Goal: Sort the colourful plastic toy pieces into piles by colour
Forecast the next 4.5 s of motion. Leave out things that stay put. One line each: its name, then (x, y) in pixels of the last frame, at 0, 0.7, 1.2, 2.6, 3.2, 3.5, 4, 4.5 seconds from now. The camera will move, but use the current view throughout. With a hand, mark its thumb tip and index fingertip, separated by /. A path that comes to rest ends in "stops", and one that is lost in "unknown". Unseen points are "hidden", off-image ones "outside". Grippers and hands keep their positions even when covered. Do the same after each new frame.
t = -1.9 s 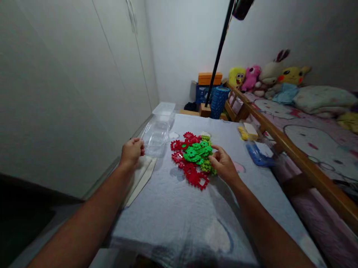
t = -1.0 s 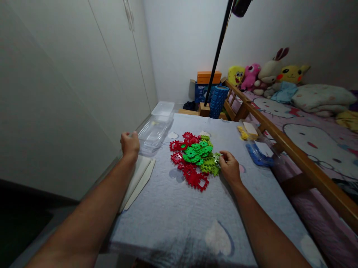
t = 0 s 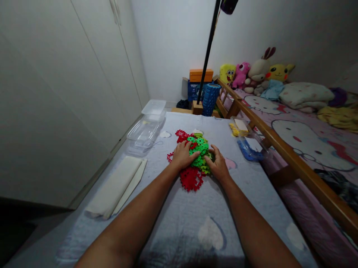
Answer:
clear lid with white label: (254, 144) (254, 144) (254, 144) (240, 144) (221, 149) (220, 148) (221, 149) (223, 145)
left hand: (198, 152)/(193, 143) (181, 148)/(181, 143) (181, 154)/(182, 146) (192, 162)/(192, 153) (183, 153)/(183, 153) (176, 149)/(177, 145) (182, 153)/(184, 145) (189, 154)/(192, 151)
right hand: (205, 157)/(209, 146) (200, 154)/(197, 143) (188, 156)/(183, 151) (236, 154)/(234, 150) (233, 151)/(232, 149) (221, 158)/(221, 154) (226, 155)/(224, 153) (224, 156)/(222, 155)

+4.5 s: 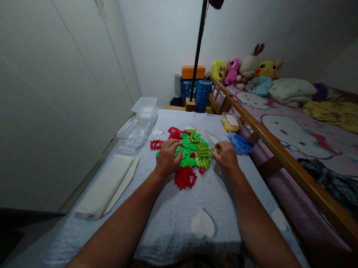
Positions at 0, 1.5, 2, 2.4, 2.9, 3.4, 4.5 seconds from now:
clear plastic tub: (240, 144) (213, 142) (179, 144) (179, 143) (189, 141) (196, 131) (181, 146)
clear lid with white label: (214, 140) (160, 147) (153, 147) (153, 148) (153, 147) (155, 147) (172, 144)
bunch of blue toy gears: (240, 144) (214, 142) (180, 147) (180, 148) (191, 144) stops
left hand: (181, 150)/(184, 147) (151, 150)/(147, 145) (145, 150)/(141, 144) (145, 150)/(140, 144) (145, 149)/(140, 144) (148, 150)/(143, 146) (165, 148)/(161, 147)
right hand: (216, 150)/(214, 149) (221, 148)/(217, 146) (194, 150)/(194, 150) (195, 146)/(197, 147) (202, 143)/(205, 146) (209, 143)/(211, 143) (198, 149)/(196, 143)

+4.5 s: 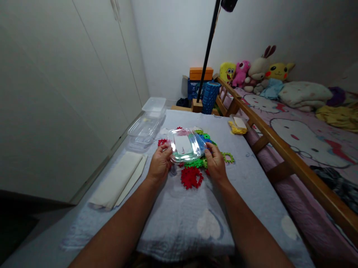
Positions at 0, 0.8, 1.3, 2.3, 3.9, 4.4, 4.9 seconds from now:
clear plastic tub: (189, 146) (190, 146) (188, 146) (187, 142) hidden (140, 122) (140, 122)
clear lid with white label: (183, 144) (187, 144) (184, 144) (187, 139) hidden (140, 116) (140, 116)
bunch of blue toy gears: (201, 144) (201, 144) (201, 144) (201, 144) (201, 144) (202, 144) (190, 146)
left hand: (174, 147)/(169, 146) (180, 152)/(175, 149) (181, 151)/(174, 146) (179, 154)/(174, 155) unknown
right hand: (206, 150)/(204, 144) (200, 151)/(201, 146) (198, 145)/(197, 141) (196, 150)/(201, 145) (210, 148)/(210, 146) (205, 150)/(210, 143) (198, 149)/(195, 148)

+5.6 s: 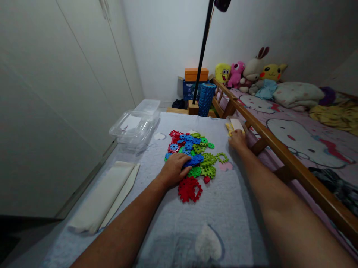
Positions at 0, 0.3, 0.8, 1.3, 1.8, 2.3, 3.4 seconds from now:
pile of red and green toy gears: (193, 164) (193, 164) (194, 165) (194, 166) (194, 167) (190, 173) (190, 173)
bunch of blue toy gears: (189, 150) (190, 151) (191, 152) (191, 153) (191, 153) (176, 152) (176, 152)
small clear plastic tub: (235, 130) (237, 138) (234, 156) (235, 159) (231, 164) (201, 166) (200, 165)
small clear lid with white label: (237, 125) (238, 132) (236, 150) (237, 154) (231, 158) (202, 161) (201, 160)
bunch of yellow toy gears: (230, 130) (231, 138) (230, 160) (232, 163) (230, 167) (199, 169) (198, 168)
left hand: (191, 167)/(193, 161) (190, 167)/(191, 157) (189, 165)/(196, 159) (189, 167)/(192, 157) (196, 170)/(198, 163) (196, 167)/(188, 148) unknown
right hand: (231, 139)/(229, 137) (230, 145)/(226, 144) (229, 155)/(229, 156) (239, 154)/(245, 148) (242, 153)/(243, 150) (212, 151)/(213, 146) (217, 153)/(216, 140)

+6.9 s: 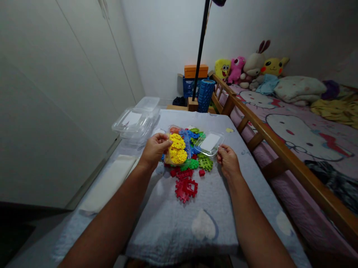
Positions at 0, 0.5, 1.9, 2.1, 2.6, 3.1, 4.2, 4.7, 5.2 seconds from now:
small clear plastic tub: (178, 147) (179, 138) (181, 137) (186, 147) (190, 152) (187, 150) (191, 142) (191, 142) (196, 137)
small clear lid with white label: (210, 142) (209, 143) (203, 142) (197, 147) (191, 150) (187, 147) (191, 139) (191, 140) (196, 136)
bunch of yellow toy gears: (177, 150) (181, 147) (186, 154) stops
left hand: (173, 142)/(167, 140) (179, 139)/(176, 135) (178, 141)/(171, 139) (180, 145)/(174, 144) (185, 152)/(176, 148) (180, 148)/(171, 145) (185, 153)/(177, 152) (185, 154)/(178, 152) (176, 146)/(176, 149)
right hand: (217, 146)/(220, 146) (216, 148)/(220, 146) (214, 153)/(214, 145) (208, 155)/(207, 147) (204, 156)/(204, 147) (201, 156)/(201, 150) (202, 155)/(206, 147) (201, 155)/(205, 148) (205, 150)/(209, 144)

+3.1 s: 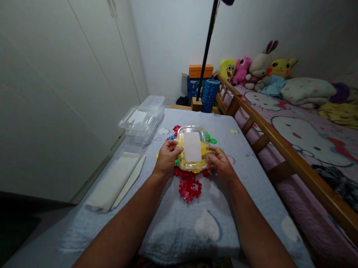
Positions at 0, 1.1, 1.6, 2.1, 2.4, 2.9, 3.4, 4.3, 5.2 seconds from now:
small clear plastic tub: (192, 150) (196, 142) (196, 142) (201, 137) (200, 130) (186, 119) (182, 119) (182, 118) (172, 114)
small clear lid with white label: (192, 147) (197, 139) (196, 140) (201, 136) (200, 128) (186, 116) (182, 117) (182, 115) (173, 111)
left hand: (185, 148)/(176, 144) (191, 153)/(182, 151) (191, 153)/(182, 152) (181, 145)/(181, 149) (173, 144)/(173, 145) (170, 145)/(169, 143) (170, 146)/(169, 142) (179, 123)/(181, 121) (174, 120)/(173, 119)
right hand: (207, 156)/(206, 150) (208, 155)/(211, 148) (207, 156)/(210, 148) (210, 151)/(214, 145) (208, 142)/(212, 138) (193, 125)/(198, 124) (188, 123)/(191, 124) (210, 142)/(210, 139) (210, 142)/(210, 140)

